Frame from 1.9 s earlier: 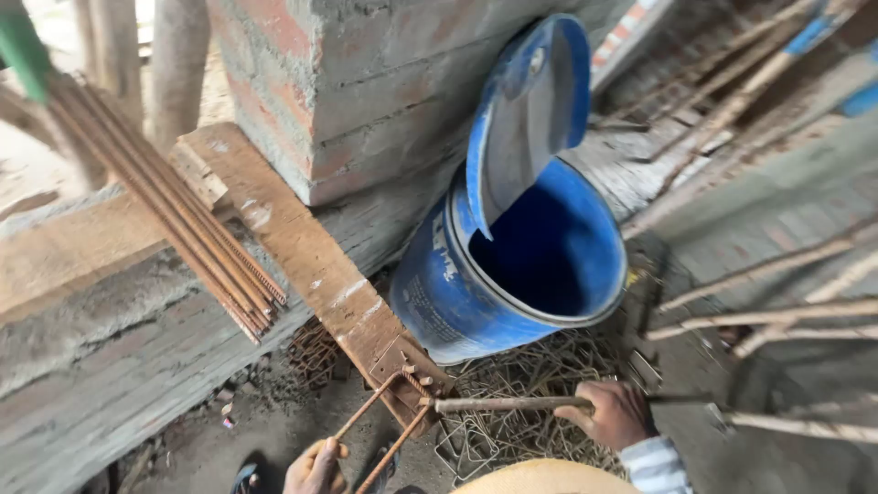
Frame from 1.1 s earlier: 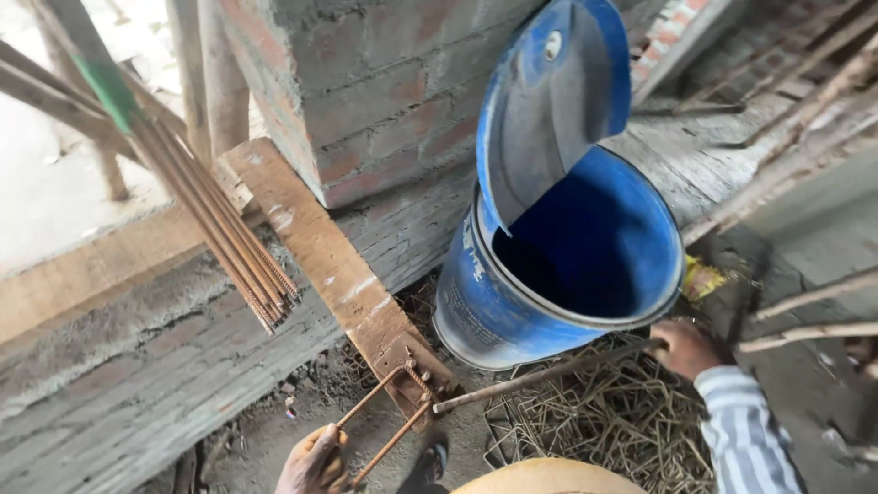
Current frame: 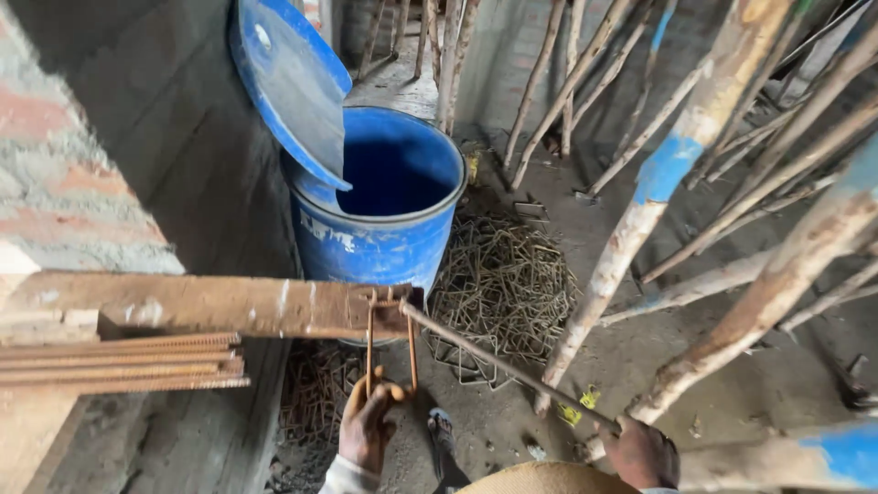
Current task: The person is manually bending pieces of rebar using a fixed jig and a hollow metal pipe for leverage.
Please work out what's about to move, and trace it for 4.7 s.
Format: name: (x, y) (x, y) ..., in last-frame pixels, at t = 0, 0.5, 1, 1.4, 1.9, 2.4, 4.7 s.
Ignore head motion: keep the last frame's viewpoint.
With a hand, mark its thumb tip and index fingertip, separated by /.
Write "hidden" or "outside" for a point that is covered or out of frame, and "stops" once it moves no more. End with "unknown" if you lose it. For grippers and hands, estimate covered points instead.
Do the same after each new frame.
hollow metal bending pipe: (519, 373) (468, 323) (406, 262) (390, 279) (429, 276) (484, 197) (516, 322)
rusty rebar piece: (391, 350) (391, 335) (391, 319) (380, 331) (390, 327) (381, 335) (366, 374)

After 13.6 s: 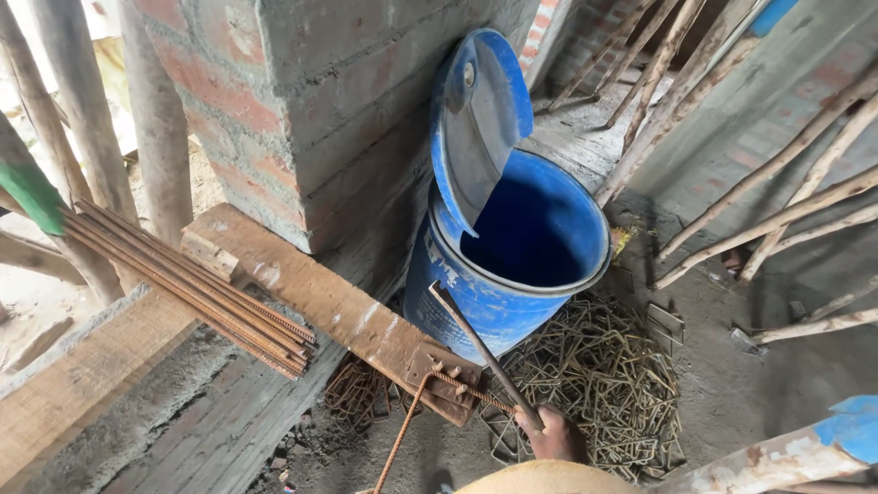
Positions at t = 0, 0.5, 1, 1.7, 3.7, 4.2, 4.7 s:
hollow metal bending pipe: (490, 361) (513, 360) (615, 376) (574, 326) hidden hidden (563, 340)
rusty rebar piece: (423, 391) (431, 386) (424, 408) (419, 409) hidden (453, 318) (472, 385)
right hand: (518, 417)/(524, 416) (530, 419)/(533, 418) (614, 381)/(637, 373) (574, 337)/(584, 319) unknown

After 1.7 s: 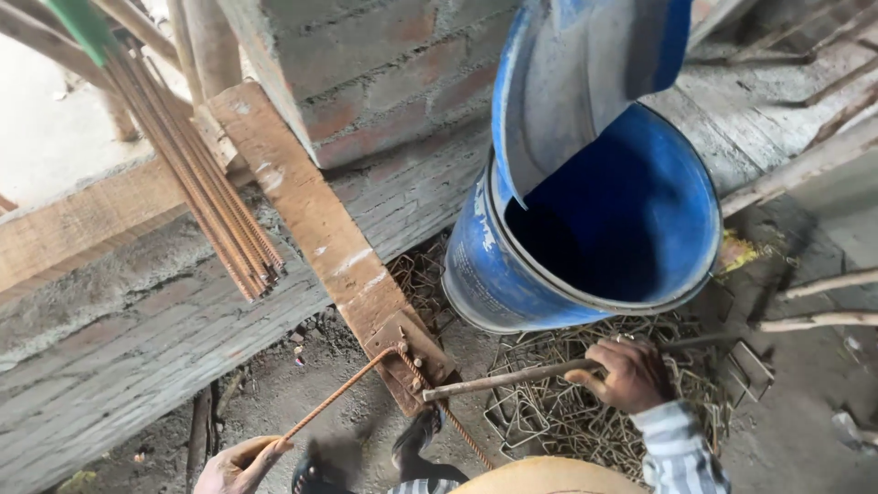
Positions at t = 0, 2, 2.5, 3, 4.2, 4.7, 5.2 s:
hollow metal bending pipe: (576, 366) hidden hidden (578, 362) hidden (500, 334) (466, 347)
rusty rebar piece: (384, 360) hidden (435, 296) (402, 383) (386, 351) (410, 353) (383, 351)

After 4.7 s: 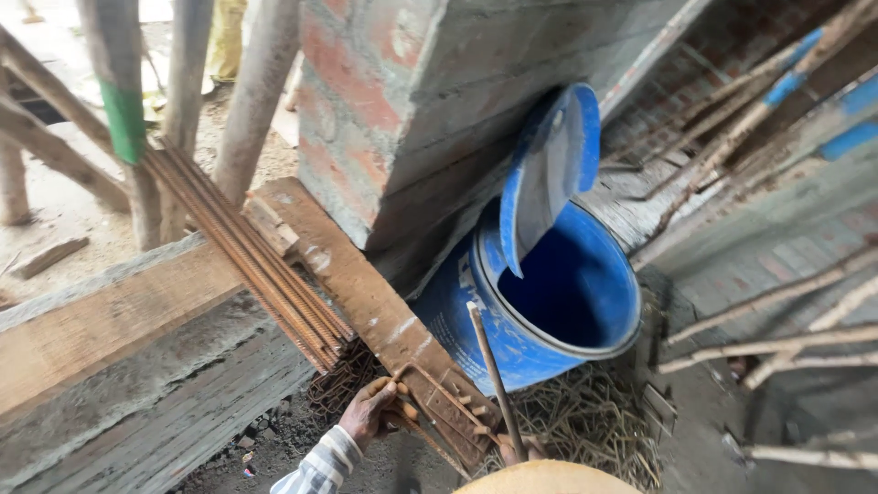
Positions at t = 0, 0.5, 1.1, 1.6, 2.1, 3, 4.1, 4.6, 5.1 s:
hollow metal bending pipe: (498, 384) (495, 394) (603, 412) (572, 400) (540, 407) outside (521, 398) (478, 388) (484, 388)
rusty rebar piece: (436, 414) (426, 414) (428, 426) (435, 432) (426, 425) (423, 404) (461, 469) (432, 465) (423, 475)
left hand: (391, 382)/(403, 392) (381, 375)/(393, 389) (375, 382)/(386, 393) (386, 390)/(398, 404) (379, 377)/(388, 390) (388, 361)/(395, 377) unknown
right hand: (493, 475)/(495, 466) (495, 454)/(493, 448) (598, 419)/(615, 414) (575, 409)/(587, 398) (604, 383)/(613, 387) outside (511, 450)/(504, 438) (481, 448)/(477, 434) (481, 446)/(481, 437)

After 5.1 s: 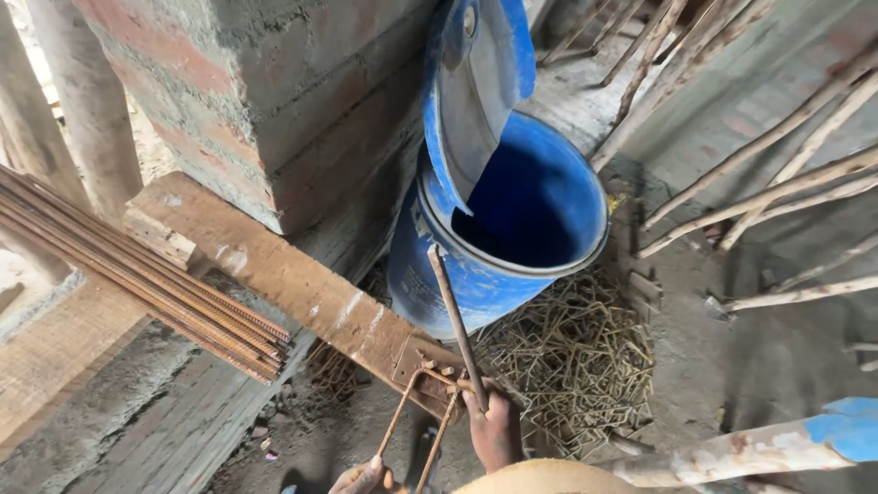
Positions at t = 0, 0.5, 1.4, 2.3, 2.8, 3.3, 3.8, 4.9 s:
hollow metal bending pipe: (460, 333) (483, 335) (552, 319) (545, 439) (509, 478) (505, 432) (500, 370) (544, 378)
rusty rebar piece: (418, 428) (413, 420) (419, 438) (399, 408) (408, 414) (391, 417) (397, 406) (411, 387)
left hand: (375, 460)/(385, 481) (376, 454)/(388, 465) (378, 467)/(390, 463) (368, 435)/(385, 424) (377, 454)/(384, 411) (353, 445)/(359, 436) (327, 426)/(342, 429) (359, 364)/(371, 378)
right hand: (466, 391)/(465, 383) (504, 384)/(498, 383) (560, 328)/(568, 314) outside outside unknown

